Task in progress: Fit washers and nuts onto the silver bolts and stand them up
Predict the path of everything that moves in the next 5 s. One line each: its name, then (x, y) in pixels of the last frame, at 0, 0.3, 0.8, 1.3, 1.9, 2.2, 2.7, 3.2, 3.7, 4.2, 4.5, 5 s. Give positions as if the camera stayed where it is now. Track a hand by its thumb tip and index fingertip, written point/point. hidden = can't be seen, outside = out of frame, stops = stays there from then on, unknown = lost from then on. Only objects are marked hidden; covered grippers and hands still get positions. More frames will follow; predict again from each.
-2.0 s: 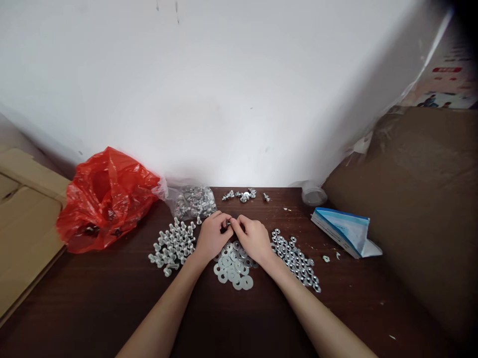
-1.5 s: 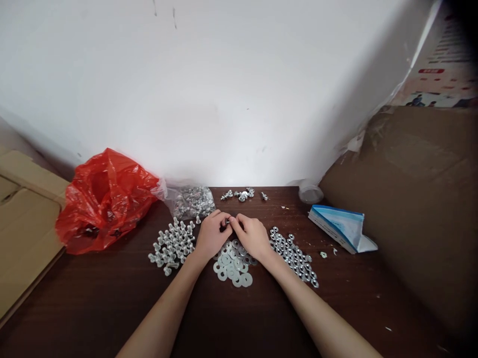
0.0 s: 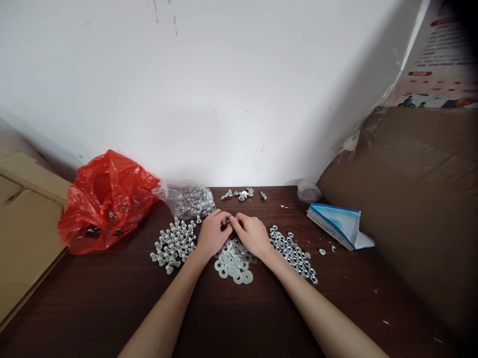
right hand: (232, 217)/(236, 229) (233, 216)/(235, 226) (233, 220)/(232, 220) (232, 220)/(232, 221) (232, 216)/(233, 220) (232, 215)/(234, 218) (233, 215)/(237, 226) (234, 214)/(238, 228) (237, 211)/(240, 226) (235, 214)/(234, 218) (235, 216)/(231, 215) (236, 220)/(228, 214)

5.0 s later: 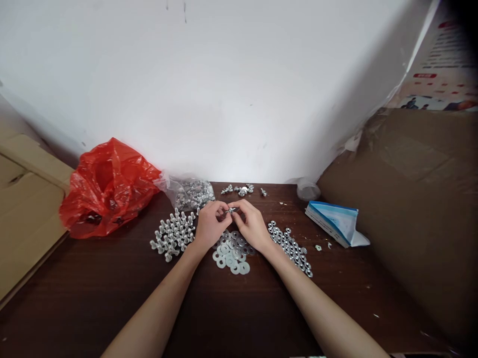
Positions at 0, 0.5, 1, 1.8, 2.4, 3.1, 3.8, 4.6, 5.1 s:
left hand: (226, 214)/(228, 212) (226, 213)/(229, 211) (230, 212)/(233, 206) (226, 213)/(233, 208) (227, 214)/(232, 211) (232, 210)/(233, 207) (227, 203)/(231, 208) (230, 209)/(233, 206) (230, 205)/(233, 209)

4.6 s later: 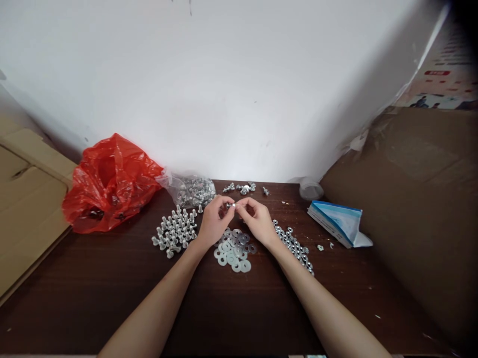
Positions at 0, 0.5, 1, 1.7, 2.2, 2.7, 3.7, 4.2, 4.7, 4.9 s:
right hand: (236, 205)/(235, 209) (236, 205)/(237, 208) (237, 203)/(238, 207) (236, 204)/(236, 206) (237, 204)/(237, 208) (241, 203)/(240, 216) stops

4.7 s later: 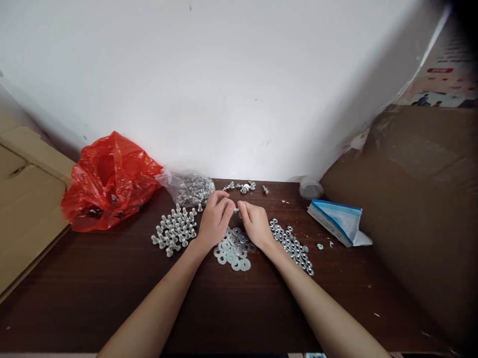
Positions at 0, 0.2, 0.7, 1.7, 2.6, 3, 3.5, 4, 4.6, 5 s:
right hand: (240, 202)/(241, 217) (241, 201)/(242, 217) (241, 201)/(242, 217) (240, 201)/(242, 217) (239, 202)/(239, 217) (241, 201)/(241, 216) (243, 200)/(246, 217) (237, 203)/(237, 207) (238, 202)/(236, 201) (238, 204)/(234, 203)

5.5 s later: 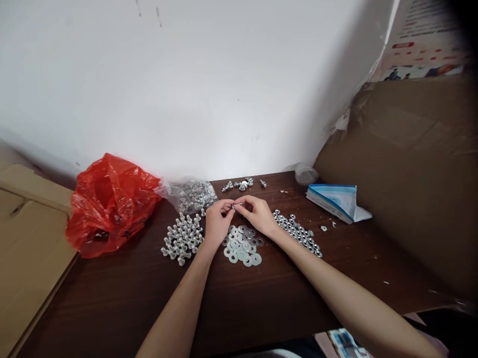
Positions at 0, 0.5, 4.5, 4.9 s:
right hand: (237, 205)/(234, 204) (236, 207)/(235, 203) (253, 176)/(247, 173) (235, 203)/(235, 206)

